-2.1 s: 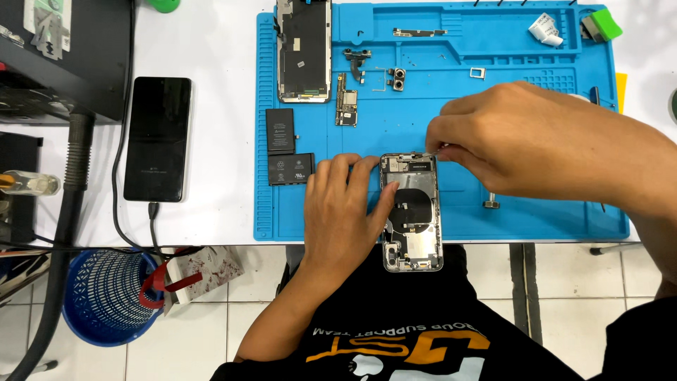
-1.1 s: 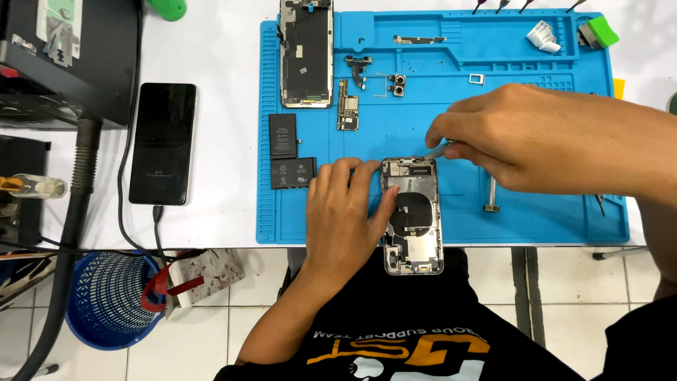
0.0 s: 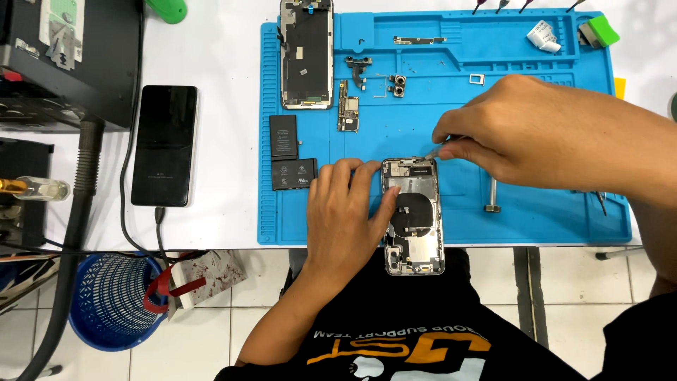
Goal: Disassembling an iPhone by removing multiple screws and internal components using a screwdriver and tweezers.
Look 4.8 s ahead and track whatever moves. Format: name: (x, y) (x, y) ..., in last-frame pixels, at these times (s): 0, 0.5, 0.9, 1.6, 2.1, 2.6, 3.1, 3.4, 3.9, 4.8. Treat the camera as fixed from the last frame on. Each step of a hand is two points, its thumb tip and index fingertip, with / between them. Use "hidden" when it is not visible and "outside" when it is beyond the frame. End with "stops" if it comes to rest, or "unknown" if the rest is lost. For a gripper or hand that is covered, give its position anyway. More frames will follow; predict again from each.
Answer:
silver screwdriver with green cap: (450, 143) (456, 142) (451, 145) (461, 113) (470, 118) (462, 153) (462, 155) (474, 146) (466, 140) (465, 151)
right hand: (448, 155)/(445, 151) (446, 165)/(439, 143) (455, 153)/(445, 154) (465, 124)/(450, 109) (474, 132)/(466, 115) (484, 162)/(418, 131) (488, 163)/(416, 132) (499, 162)/(436, 120) (483, 144)/(471, 142) (473, 152)/(469, 147)

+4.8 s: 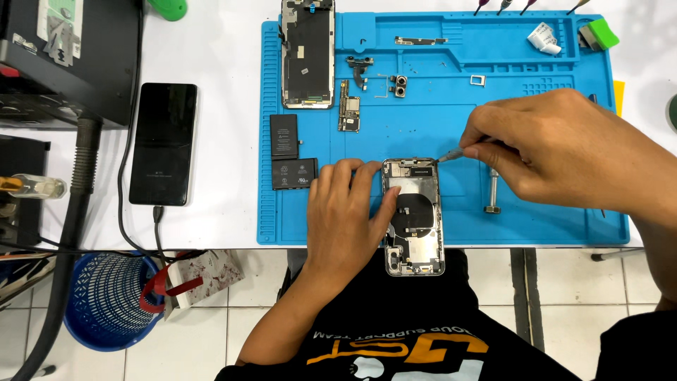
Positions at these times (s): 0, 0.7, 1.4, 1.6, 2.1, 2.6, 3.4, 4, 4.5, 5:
silver screwdriver with green cap: (465, 151) (459, 149) (450, 156) (464, 149) (455, 155) (472, 121) (476, 132) (475, 149) (484, 119) (480, 136)
right hand: (474, 153)/(470, 148) (463, 157)/(453, 157) (462, 160)/(460, 156) (457, 176)/(449, 147) (472, 160)/(452, 155) (482, 128)/(466, 114) (498, 141)/(472, 120) (515, 158)/(430, 131) (509, 136)/(482, 91) (486, 140)/(482, 137)

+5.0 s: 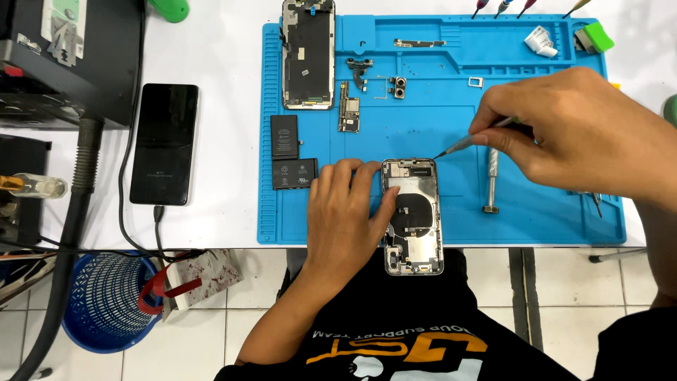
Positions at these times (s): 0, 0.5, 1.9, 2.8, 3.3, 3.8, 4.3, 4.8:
silver screwdriver with green cap: (478, 137) (474, 141) (464, 147) (445, 159) (444, 158) (436, 161) stops
right hand: (484, 140)/(480, 138) (481, 144)/(478, 140) (477, 154)/(456, 154) (452, 163)/(448, 162) (451, 165)/(450, 161) (444, 157)/(446, 176) (482, 161)/(429, 162) (455, 165)/(432, 161)

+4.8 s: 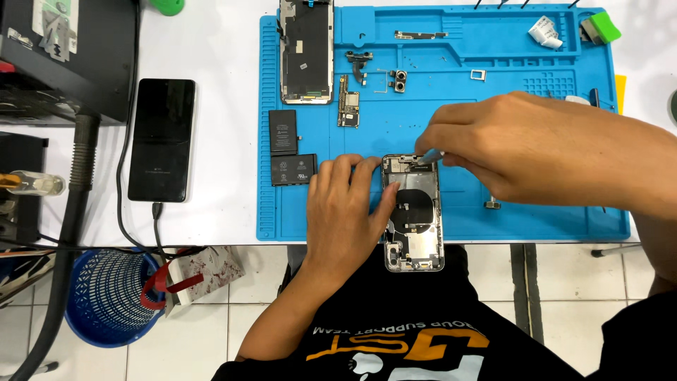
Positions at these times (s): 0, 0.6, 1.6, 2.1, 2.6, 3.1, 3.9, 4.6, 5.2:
right hand: (455, 159)/(433, 156) (453, 164)/(441, 161) (454, 162)/(441, 157) (436, 166)/(445, 162) (438, 179)/(434, 155) (450, 173)/(429, 155) (452, 164)/(439, 159) (452, 167)/(441, 157) (456, 158)/(444, 146)

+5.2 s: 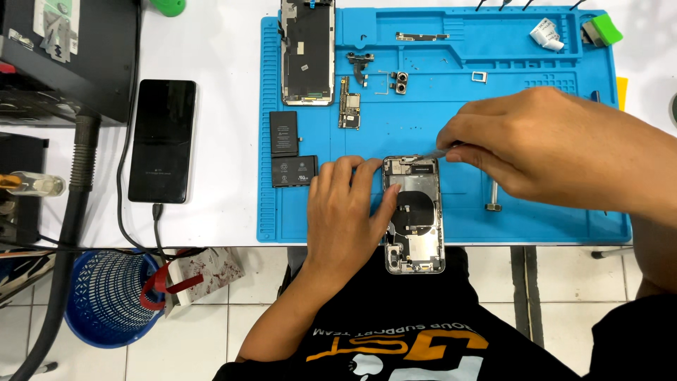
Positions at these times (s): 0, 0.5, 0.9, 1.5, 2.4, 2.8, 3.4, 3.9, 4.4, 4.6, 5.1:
silver screwdriver with green cap: (442, 152) (461, 131) (472, 135) (466, 165) (424, 193) (418, 192) (420, 188) (429, 151) (441, 148) (469, 133) (423, 153)
right hand: (457, 161)/(445, 148) (466, 139)/(454, 126) (485, 146)/(474, 130) (492, 177)/(417, 139) (423, 177)/(421, 173) (424, 181)/(419, 175) (415, 179)/(420, 174) (426, 142)/(423, 135) (437, 141)/(428, 137) (455, 135)/(438, 120) (426, 155)/(409, 147)

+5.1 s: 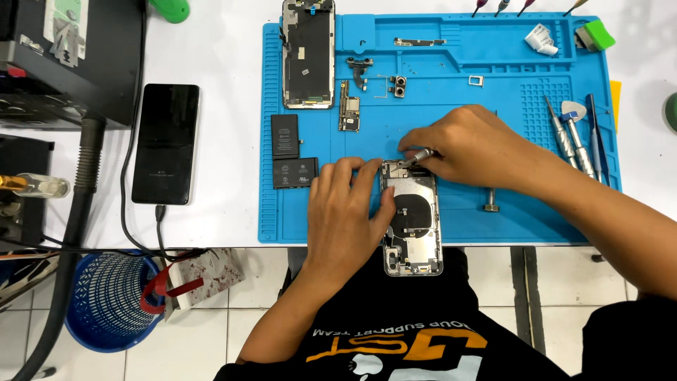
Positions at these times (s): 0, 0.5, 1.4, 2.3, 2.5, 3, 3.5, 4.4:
silver screwdriver with green cap: (422, 156) (415, 163) (420, 157) (510, 109) (559, 128) (546, 146) (542, 124) (542, 124)
silver screwdriver with hexagonal metal cap: (491, 197) (491, 197) (491, 197) (491, 197) (491, 197) (491, 197) (512, 154) (493, 133)
right hand: (424, 158)/(408, 149) (421, 161)/(413, 156) (426, 154)/(422, 149) (515, 126)/(506, 95) (551, 141)/(560, 87) (541, 155)/(566, 134) (510, 180)/(508, 125) (471, 135)/(486, 135)

